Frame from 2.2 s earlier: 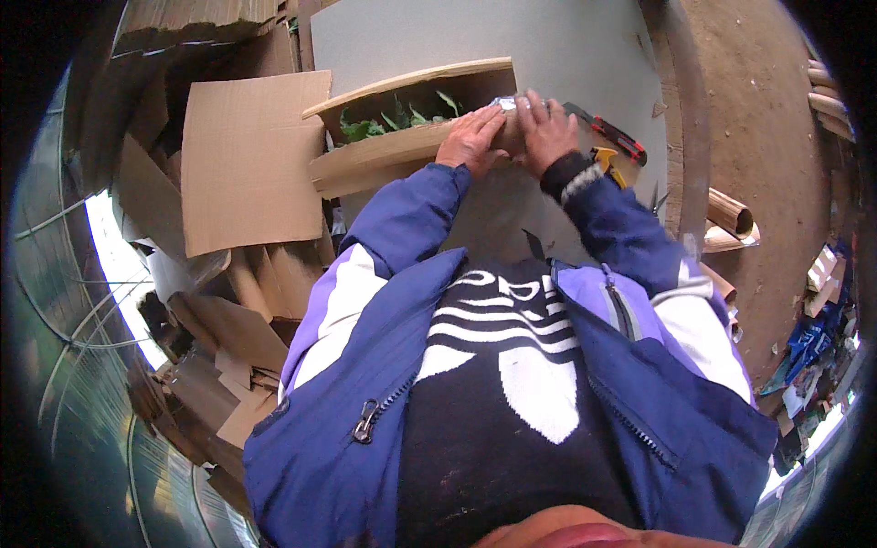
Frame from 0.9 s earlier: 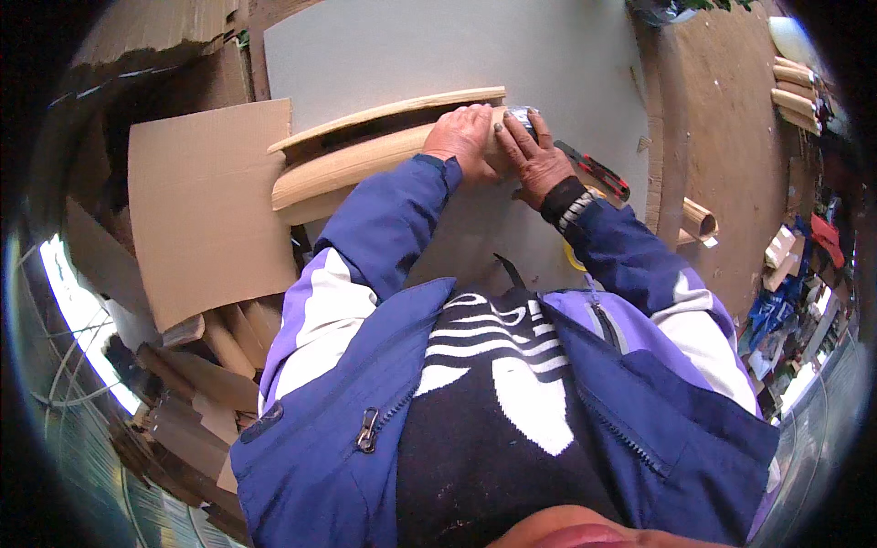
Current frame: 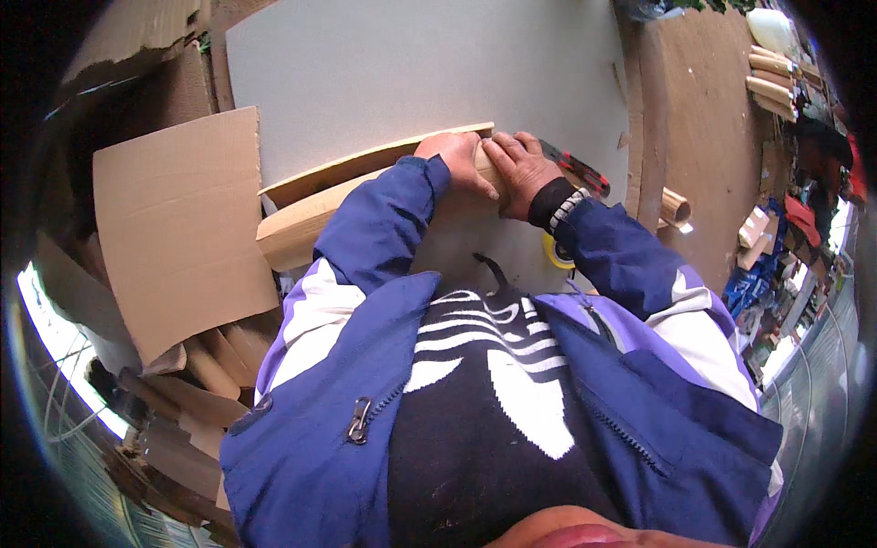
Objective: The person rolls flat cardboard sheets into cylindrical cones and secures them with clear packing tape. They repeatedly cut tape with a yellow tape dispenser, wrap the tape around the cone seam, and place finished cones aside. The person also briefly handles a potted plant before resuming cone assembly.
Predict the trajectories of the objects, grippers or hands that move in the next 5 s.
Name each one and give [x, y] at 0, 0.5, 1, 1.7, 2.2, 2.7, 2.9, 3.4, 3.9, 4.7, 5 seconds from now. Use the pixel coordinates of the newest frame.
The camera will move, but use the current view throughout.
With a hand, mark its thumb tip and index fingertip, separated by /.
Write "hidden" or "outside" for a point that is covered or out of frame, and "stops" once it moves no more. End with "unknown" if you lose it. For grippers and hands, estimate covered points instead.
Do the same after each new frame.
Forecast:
cardboard roll wrapped around a potted plant: [363, 189] [379, 184] [388, 192] [371, 201] [405, 213] [397, 215] [392, 219] [393, 231] [394, 231] [396, 195] [407, 190]
yellow tape dispenser: [556, 247] [556, 247] [556, 247] [556, 247] [556, 247] [587, 219] [579, 235] [517, 232] [518, 217] [538, 258] [556, 310]
left hand: [485, 189]/[473, 146] [471, 123]/[469, 98] [466, 137]/[468, 132] [473, 192]/[472, 155] [478, 200]/[475, 163] [474, 200]/[473, 168] [481, 201]/[485, 174] [499, 203]/[501, 189] [499, 204]/[502, 179] [490, 202]/[489, 145] [495, 208]/[486, 146]
right hand: [504, 201]/[484, 138] [504, 196]/[476, 126] [499, 204]/[479, 154] [490, 189]/[478, 162] [564, 226]/[590, 193] [573, 217]/[575, 185] [567, 211]/[566, 164] [527, 181]/[528, 138] [515, 168]/[526, 149] [521, 246]/[530, 200] [532, 320]/[549, 282]

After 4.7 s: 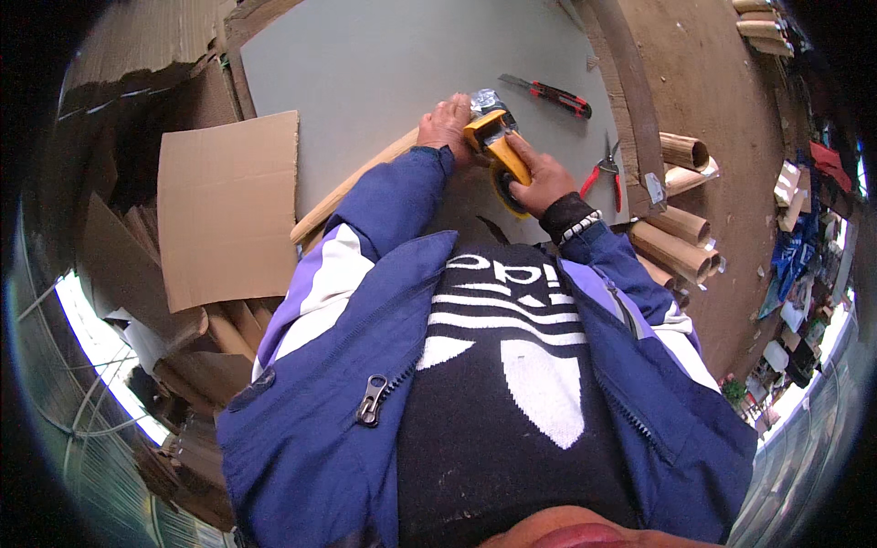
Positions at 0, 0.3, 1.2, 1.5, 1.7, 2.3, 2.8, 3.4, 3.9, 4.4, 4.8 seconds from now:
cardboard roll wrapped around a potted plant: [391, 156] [397, 150] [410, 116] [403, 107] [410, 125] [391, 112] [357, 94] [356, 93] [337, 101] [327, 120] [359, 115]
yellow tape dispenser: [503, 158] [534, 216] [490, 145] [476, 123] [494, 148] [481, 114] [416, 63] [425, 71] [526, 155] [525, 159] [516, 185]
left hand: [482, 153]/[466, 98] [484, 155]/[465, 101] [444, 108]/[424, 55] [435, 98]/[419, 50] [441, 107]/[439, 74] [432, 104]/[398, 55] [364, 62]/[345, 31] [384, 62]/[354, 21] [337, 141]/[308, 99] [248, 212]/[248, 193] [290, 142]/[283, 111]
right hand: [512, 181]/[509, 133] [536, 256]/[542, 206] [504, 178]/[500, 135] [491, 153]/[485, 119] [505, 175]/[499, 138] [506, 146]/[494, 106] [432, 88]/[422, 58] [443, 80]/[427, 66] [535, 158]/[522, 127] [533, 169]/[532, 137] [477, 138]/[482, 88]

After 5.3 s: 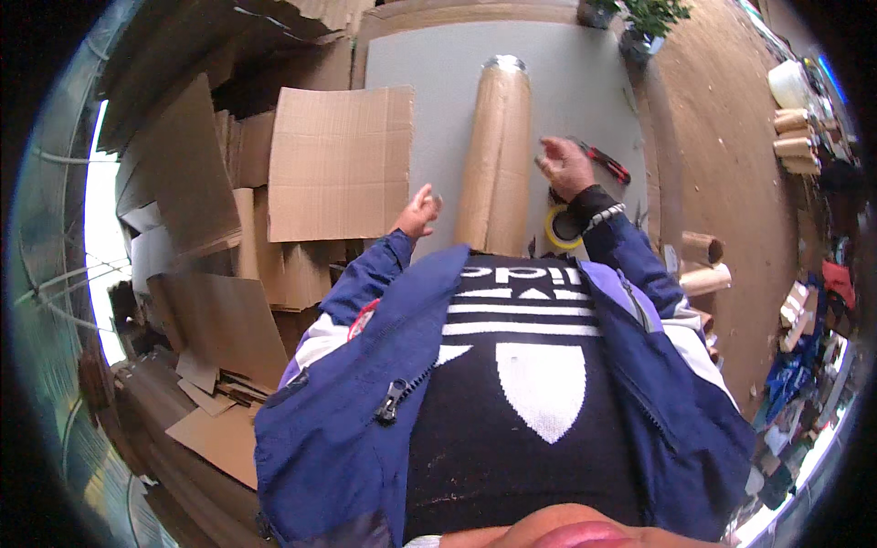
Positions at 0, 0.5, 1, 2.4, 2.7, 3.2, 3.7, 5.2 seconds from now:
cardboard roll wrapped around a potted plant: [497, 162] [512, 123] [525, 134] [562, 178] [566, 172] [554, 174] [554, 174] [517, 172]
yellow tape dispenser: [562, 222] [562, 222] [562, 222] [571, 190] [601, 162] [598, 170] [585, 189] [593, 236]
left hand: [441, 203]/[428, 186] [479, 181]/[466, 120] [479, 162]/[495, 119] [531, 178]/[557, 162] [554, 229]/[570, 209] [560, 135]/[567, 163] [417, 180]/[409, 203] [449, 245]/[441, 206]
right hand: [537, 168]/[540, 146] [543, 185]/[554, 141] [576, 154]/[569, 131] [579, 199]/[584, 180] [612, 182]/[617, 142] [620, 195]/[620, 139] [618, 197]/[587, 148] [614, 243]/[588, 204]

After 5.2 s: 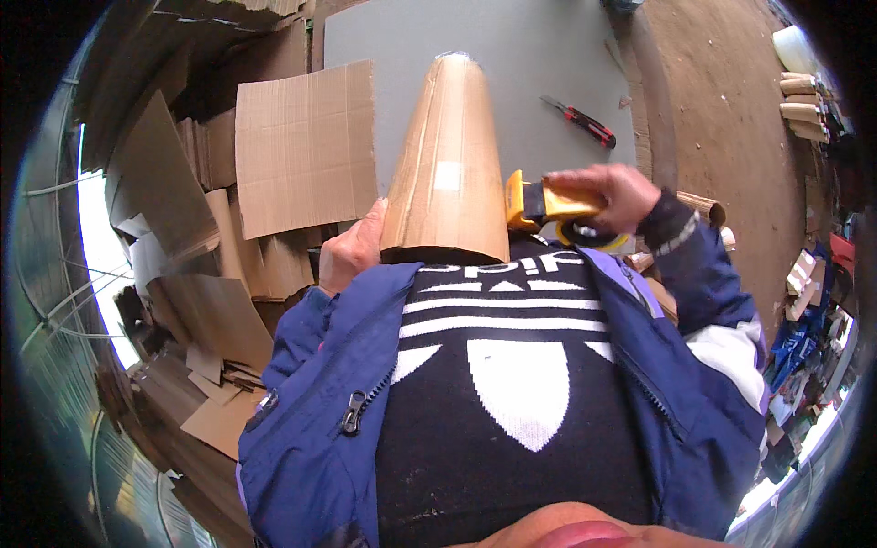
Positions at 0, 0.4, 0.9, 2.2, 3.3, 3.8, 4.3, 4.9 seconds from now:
cardboard roll wrapped around a potted plant: [449, 158] [379, 168] [370, 163] [386, 165] [402, 164] [392, 162] [386, 153] [390, 164]
yellow tape dispenser: [565, 211] [448, 165] [421, 190] [490, 183] [491, 185] [456, 120] [635, 145] [644, 145]
left hand: [394, 237]/[381, 198] [364, 234]/[333, 207] [335, 245]/[334, 219] [345, 249]/[345, 201] [359, 246]/[363, 196] [373, 240]/[347, 203] [361, 251]/[342, 221] [321, 246]/[325, 232]
right hand: [583, 222]/[551, 179] [483, 158]/[438, 122] [460, 183]/[422, 148] [511, 173]/[471, 151] [490, 171]/[457, 160] [466, 128]/[457, 76] [633, 144]/[635, 148] [518, 105]/[522, 85]

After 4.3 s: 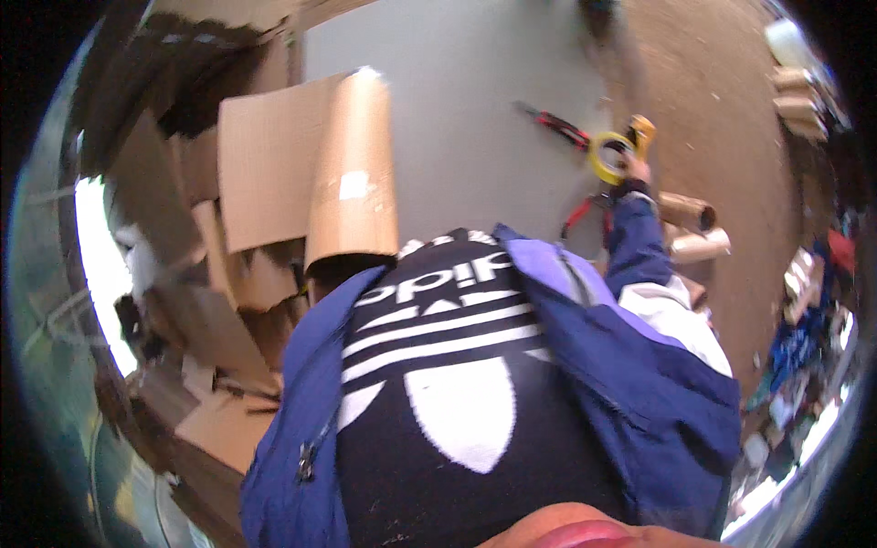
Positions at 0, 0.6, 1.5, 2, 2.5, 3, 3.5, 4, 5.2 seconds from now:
cardboard roll wrapped around a potted plant: [355, 171] [371, 179] [437, 197] [416, 196] [418, 174] [440, 178] [423, 195] [415, 193] [473, 139]
flat corrugated cardboard sheet: [278, 162] [278, 162] [278, 162] [278, 162] [278, 162] [289, 175] [365, 103] [349, 146] [349, 146]
left hand: [336, 267]/[318, 237] [303, 261]/[308, 246] [356, 239]/[362, 239] [339, 215]/[326, 209] [347, 227]/[348, 221] [328, 225]/[327, 228] [302, 148]/[299, 140] [297, 207]/[288, 201] [365, 173]/[378, 169]
right hand: [620, 150]/[622, 154] [498, 114]/[502, 93] [510, 116]/[522, 116] [510, 194]/[500, 137] [525, 158]/[503, 109] [536, 177]/[510, 121] [526, 189]/[495, 139] [516, 175]/[486, 128] [573, 75]/[583, 80]

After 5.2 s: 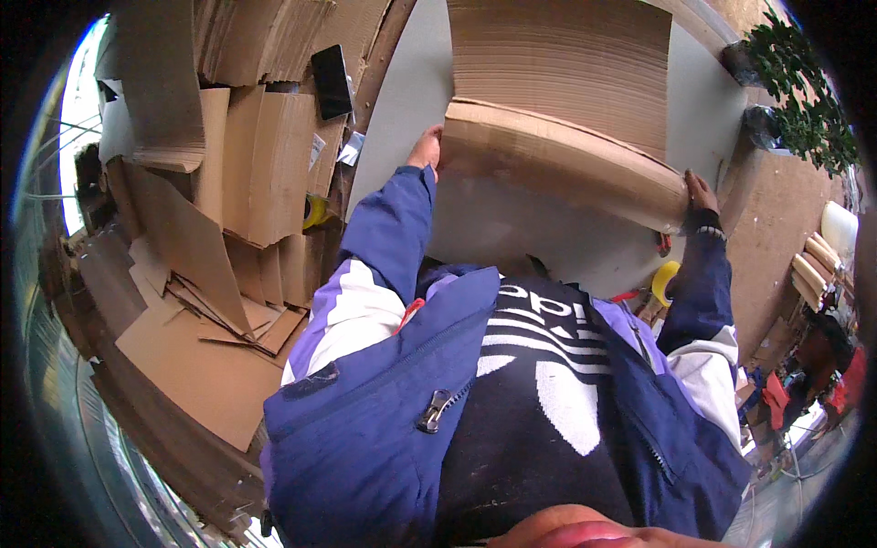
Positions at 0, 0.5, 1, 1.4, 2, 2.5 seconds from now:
cardboard roll wrapped around a potted plant: [569, 162] [524, 189] [481, 189] [506, 189] [494, 207] [503, 239]
left hand: [440, 126]/[454, 127] [395, 152]/[404, 146] [351, 166]/[359, 159] [390, 187]/[397, 178] [389, 187]/[397, 181] [396, 222]/[403, 216]
right hand: [686, 171]/[686, 174] [658, 177]/[664, 185] [619, 161]/[614, 159] [633, 139]/[637, 137] [625, 197]/[633, 199] [641, 215]/[638, 206]

